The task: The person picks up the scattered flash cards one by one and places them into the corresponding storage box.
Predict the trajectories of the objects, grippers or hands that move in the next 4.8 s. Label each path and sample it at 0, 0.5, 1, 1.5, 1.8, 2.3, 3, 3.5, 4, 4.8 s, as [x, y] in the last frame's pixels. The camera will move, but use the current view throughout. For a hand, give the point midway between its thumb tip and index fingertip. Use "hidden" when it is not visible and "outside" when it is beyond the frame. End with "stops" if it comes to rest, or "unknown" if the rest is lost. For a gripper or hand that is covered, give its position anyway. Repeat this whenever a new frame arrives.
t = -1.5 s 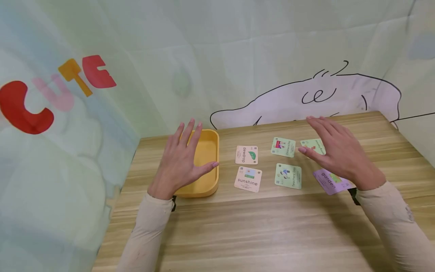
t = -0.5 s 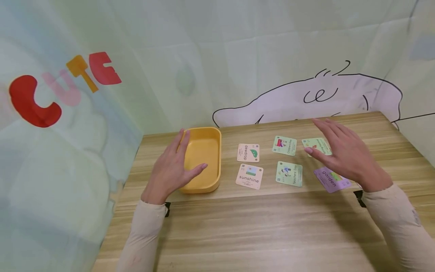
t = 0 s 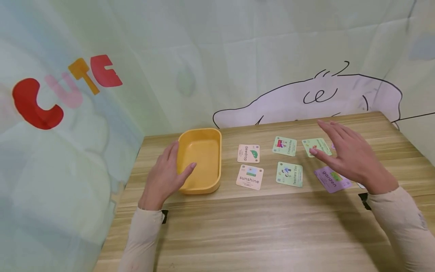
left hand: [179, 152] [170, 153] [167, 158] stops
right hand: [305, 137] [310, 137] [312, 137] [313, 135] [316, 136] [321, 136] [325, 142] [332, 150] [339, 158] [352, 174]

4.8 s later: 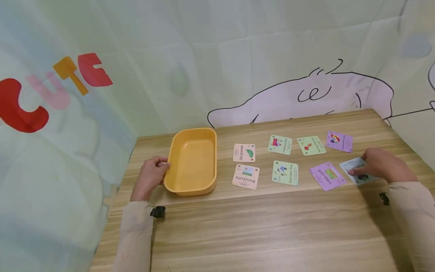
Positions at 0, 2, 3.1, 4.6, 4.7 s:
light blue blueberry flash card: [358, 171] [360, 168] [361, 163] [343, 145] [342, 145]
right hand: [347, 172] [355, 160] [355, 155] [338, 138] [337, 137]

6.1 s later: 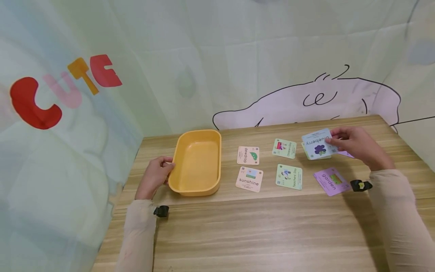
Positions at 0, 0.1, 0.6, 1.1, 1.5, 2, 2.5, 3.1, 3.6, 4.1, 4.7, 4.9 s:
light blue blueberry flash card: [319, 144] [318, 144] [310, 141] [306, 141] [303, 141] [297, 141] [288, 140] [274, 141] [264, 142] [254, 144] [240, 148] [236, 149]
right hand: [316, 139] [315, 139] [307, 137] [303, 137] [301, 137] [294, 138] [286, 136] [273, 137] [262, 138] [251, 141] [238, 144] [234, 146]

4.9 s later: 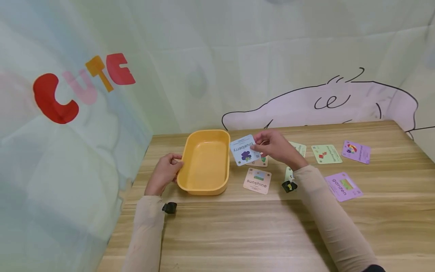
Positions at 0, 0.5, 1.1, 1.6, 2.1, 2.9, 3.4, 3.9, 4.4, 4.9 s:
light blue blueberry flash card: [245, 150] [239, 152] [237, 153] [233, 153] [229, 154] [224, 156] [218, 160] [214, 163] [210, 166] [208, 168]
right hand: [243, 146] [236, 148] [234, 148] [230, 148] [227, 149] [221, 152] [215, 154] [210, 157] [206, 161] [205, 163]

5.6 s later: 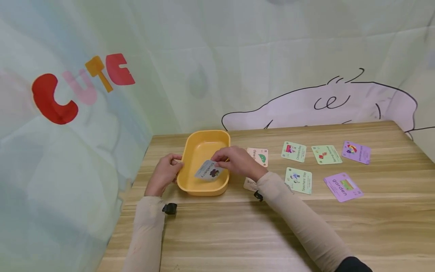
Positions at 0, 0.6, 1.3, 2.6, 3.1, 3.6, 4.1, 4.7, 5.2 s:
right hand: [206, 164] [204, 164] [196, 163] [198, 160] [197, 160] [203, 159] [211, 154] [229, 150] [242, 147]

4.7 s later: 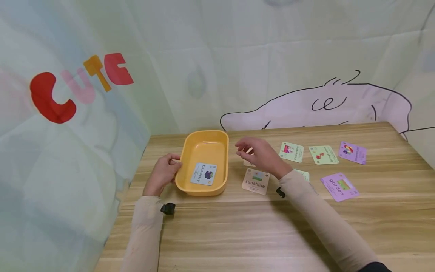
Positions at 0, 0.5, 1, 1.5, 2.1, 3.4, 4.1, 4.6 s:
right hand: [228, 150] [241, 147] [255, 145] [264, 144] [279, 145] [322, 142] [338, 145] [339, 148]

